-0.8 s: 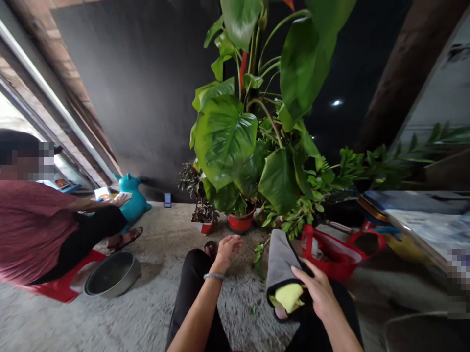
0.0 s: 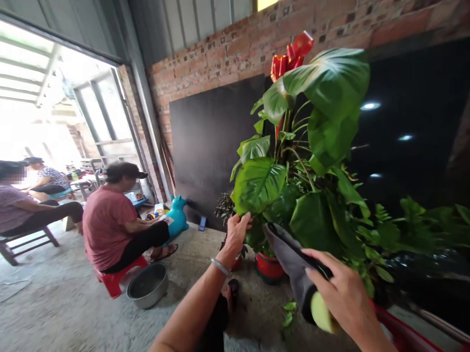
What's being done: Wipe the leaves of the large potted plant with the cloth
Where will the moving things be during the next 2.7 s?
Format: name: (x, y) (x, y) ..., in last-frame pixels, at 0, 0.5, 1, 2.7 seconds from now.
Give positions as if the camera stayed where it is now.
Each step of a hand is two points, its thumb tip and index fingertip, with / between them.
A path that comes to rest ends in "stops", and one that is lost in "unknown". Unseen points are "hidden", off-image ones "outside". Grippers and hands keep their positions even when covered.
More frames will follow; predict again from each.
gray and yellow cloth: (300, 276) (291, 266) (293, 279) (328, 260)
left hand: (253, 211)/(252, 215) (256, 222)/(256, 228) (251, 224)/(250, 232) (266, 234)/(264, 237)
right hand: (313, 263)/(303, 251) (302, 249)/(289, 241) (300, 262)/(291, 254) (332, 260)/(330, 250)

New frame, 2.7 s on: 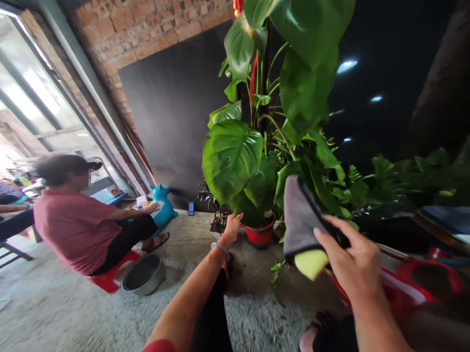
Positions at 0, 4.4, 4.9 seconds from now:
gray and yellow cloth: (305, 229) (260, 285) (264, 274)
left hand: (248, 212)/(247, 215) (263, 273)/(259, 272) (266, 267)/(260, 268)

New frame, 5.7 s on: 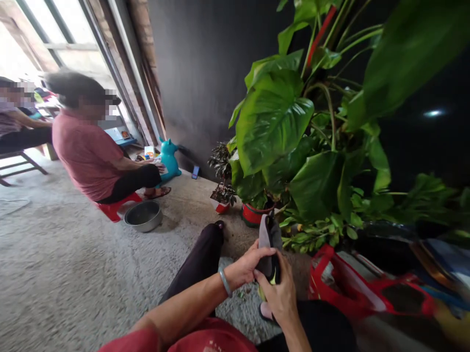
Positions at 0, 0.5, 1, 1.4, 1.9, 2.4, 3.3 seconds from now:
gray and yellow cloth: (269, 249) (336, 214) (407, 206) (353, 249) (341, 240) (339, 221) (337, 199)
left hand: (276, 251)/(272, 244) (275, 238)/(279, 227) (300, 200)/(298, 198) (286, 195)/(277, 203) (274, 183)/(266, 189) (269, 183)/(262, 190) (273, 185)/(263, 193)
right hand: (261, 267)/(274, 250) (320, 222)/(348, 216) (387, 222)/(436, 217) (346, 259)/(369, 252) (334, 240)/(357, 231) unknown

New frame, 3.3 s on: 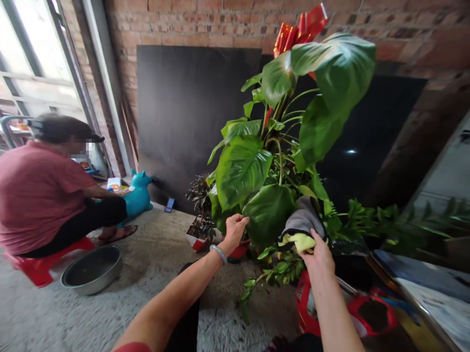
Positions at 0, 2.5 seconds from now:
gray and yellow cloth: (303, 225) (255, 272)
left hand: (251, 216)/(242, 225) (222, 224)/(222, 225)
right hand: (308, 225)/(313, 233) (254, 263)/(263, 252)

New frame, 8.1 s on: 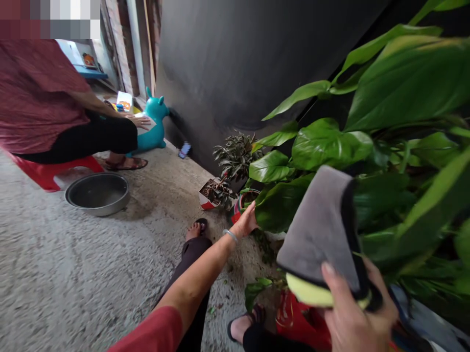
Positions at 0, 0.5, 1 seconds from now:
gray and yellow cloth: (325, 237) (332, 242) (325, 234)
left hand: (254, 202)/(267, 207) (269, 208)/(273, 204) (272, 217)/(274, 221)
right hand: (319, 263)/(337, 252) (326, 261)/(341, 253) (325, 254)/(340, 241)

